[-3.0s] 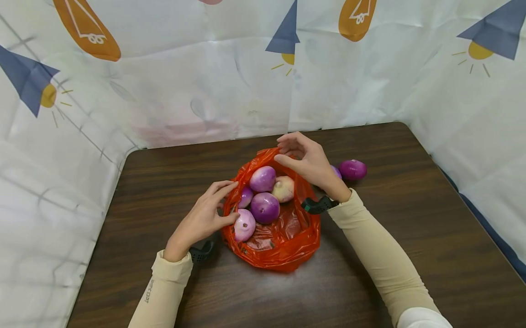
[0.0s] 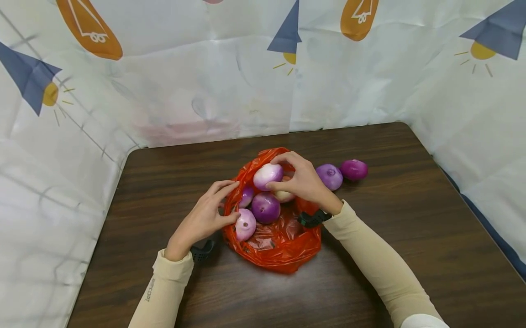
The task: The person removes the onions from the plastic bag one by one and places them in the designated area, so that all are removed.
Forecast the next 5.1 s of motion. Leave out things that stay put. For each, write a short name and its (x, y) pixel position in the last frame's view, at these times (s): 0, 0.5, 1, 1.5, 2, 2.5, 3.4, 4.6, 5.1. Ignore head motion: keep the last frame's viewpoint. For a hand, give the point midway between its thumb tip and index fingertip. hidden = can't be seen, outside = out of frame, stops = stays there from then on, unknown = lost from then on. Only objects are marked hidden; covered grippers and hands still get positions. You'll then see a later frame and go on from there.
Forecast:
purple and white onion: (268, 177) (274, 175) (284, 170) (302, 165) (324, 160) (346, 156) (377, 152) (384, 157) (385, 159)
right hand: (261, 176) (269, 175) (280, 169) (300, 164) (324, 159) (347, 156) (377, 151) (384, 155) (384, 157)

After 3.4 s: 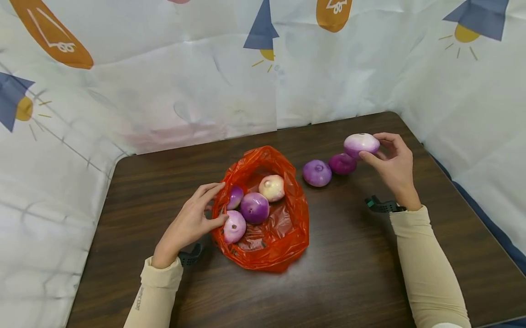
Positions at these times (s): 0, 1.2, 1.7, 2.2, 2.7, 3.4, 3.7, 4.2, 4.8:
purple and white onion: (362, 146) (371, 150) (372, 152) (370, 155) (370, 158) (371, 160) stops
right hand: (363, 144) (371, 148) (372, 149) (371, 153) (369, 155) (369, 155) (369, 156) (373, 153) (362, 150)

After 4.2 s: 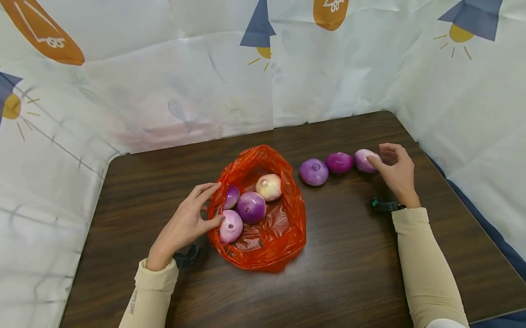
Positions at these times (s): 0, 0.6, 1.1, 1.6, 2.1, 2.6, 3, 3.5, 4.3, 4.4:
right hand: (369, 152) (359, 149) (325, 157) (297, 154) (262, 162) (242, 182) (239, 197) (238, 208) (243, 214) (243, 214)

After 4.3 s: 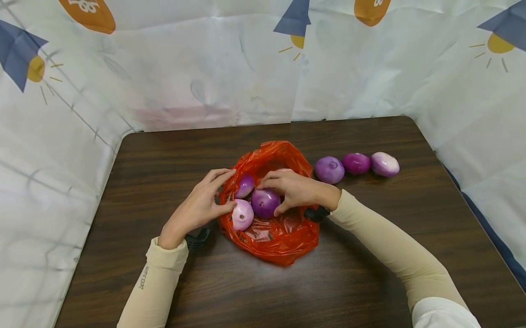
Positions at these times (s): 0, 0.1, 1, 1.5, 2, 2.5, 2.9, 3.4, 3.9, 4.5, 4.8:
large purple onion: (265, 203) (266, 203) (276, 196) (289, 190) (307, 186) (327, 184) (340, 185) (346, 187) (347, 193) stops
right hand: (258, 204) (258, 205) (268, 197) (282, 191) (300, 187) (321, 184) (335, 185) (342, 186) (341, 191) (339, 196) (338, 196)

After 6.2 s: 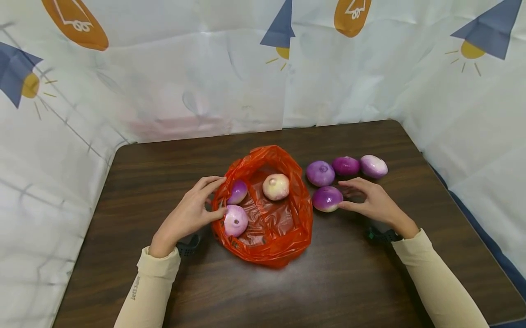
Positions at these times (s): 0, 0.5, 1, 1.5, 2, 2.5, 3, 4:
right hand: (334, 196) (325, 187) (293, 181) (274, 187) (272, 190) (272, 191) (270, 188) (267, 189)

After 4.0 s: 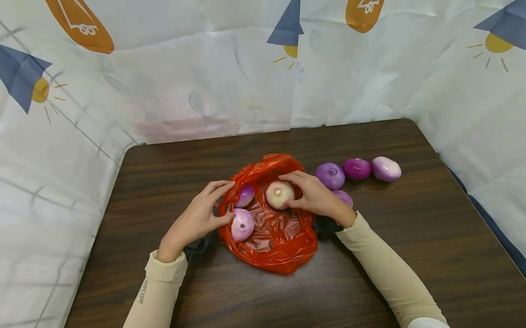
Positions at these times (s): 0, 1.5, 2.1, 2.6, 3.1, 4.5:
pale yellow onion: (280, 195) (279, 197) (281, 195) (283, 194) (292, 191) (353, 184)
right hand: (273, 192) (272, 199) (276, 198) (278, 196) (287, 194) (350, 189)

